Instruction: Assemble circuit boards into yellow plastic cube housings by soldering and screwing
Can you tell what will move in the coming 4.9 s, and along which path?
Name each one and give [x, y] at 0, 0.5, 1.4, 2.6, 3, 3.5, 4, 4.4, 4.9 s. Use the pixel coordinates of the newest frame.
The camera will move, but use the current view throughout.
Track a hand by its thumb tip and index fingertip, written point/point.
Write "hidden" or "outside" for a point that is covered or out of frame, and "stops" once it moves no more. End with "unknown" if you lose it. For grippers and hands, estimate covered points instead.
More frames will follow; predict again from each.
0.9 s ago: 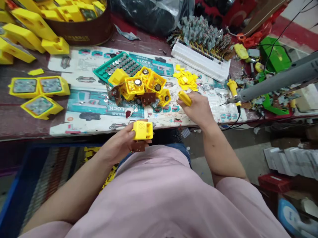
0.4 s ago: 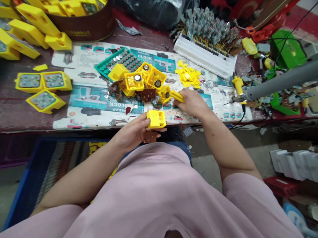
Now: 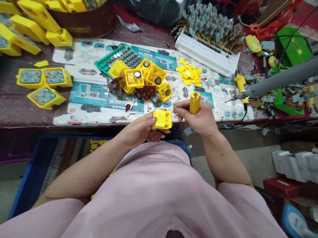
yellow cube housing with brown circuit board: [161, 122] [165, 125] [165, 125] [177, 128] [178, 132] [174, 121] [166, 53] hidden hidden
yellow-handled screwdriver: [195, 103] [184, 115] [181, 118] [198, 140] [197, 146] [198, 140] [197, 110] [197, 111] [181, 106]
left hand: [161, 118]/[166, 115] [164, 120]/[169, 121] [167, 118]/[170, 124] [181, 139]/[178, 116] [179, 143]/[179, 128] [173, 127]/[173, 117] [167, 61]/[166, 53] [171, 71]/[168, 71] [173, 67]/[172, 70]
right hand: [175, 110]/[175, 110] [173, 118]/[171, 118] [176, 120]/[172, 119] [184, 129]/[180, 125] [184, 132]/[184, 128] [188, 130]/[187, 121] [197, 106]/[191, 104] [197, 106]/[192, 104] [189, 106]/[180, 100]

